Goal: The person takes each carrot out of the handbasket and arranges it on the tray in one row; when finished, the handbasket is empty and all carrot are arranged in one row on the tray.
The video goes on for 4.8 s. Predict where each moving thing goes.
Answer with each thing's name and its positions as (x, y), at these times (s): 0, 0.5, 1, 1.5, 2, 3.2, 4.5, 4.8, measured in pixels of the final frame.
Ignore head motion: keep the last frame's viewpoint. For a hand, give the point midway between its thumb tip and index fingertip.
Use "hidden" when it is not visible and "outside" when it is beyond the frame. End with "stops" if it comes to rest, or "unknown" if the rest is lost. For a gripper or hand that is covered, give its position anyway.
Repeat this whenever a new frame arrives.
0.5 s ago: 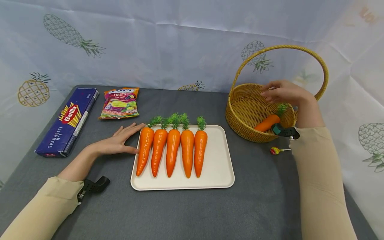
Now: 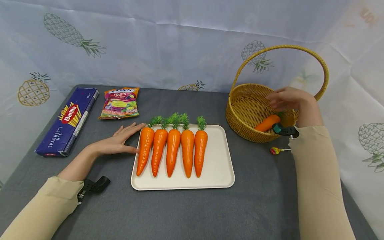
orange toy carrot with green leaves: (269, 122) (269, 122) (265, 120) (261, 118) (261, 118) (255, 117) (258, 108) (260, 96)
right hand: (269, 96) (273, 104) (266, 107) (265, 102) (271, 108) (255, 110) (260, 94) (263, 83)

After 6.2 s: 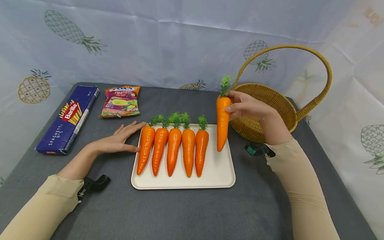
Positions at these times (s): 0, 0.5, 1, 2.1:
orange toy carrot with green leaves: (223, 120) (215, 134) (213, 142) (213, 148)
right hand: (223, 103) (214, 118) (213, 127) (214, 136)

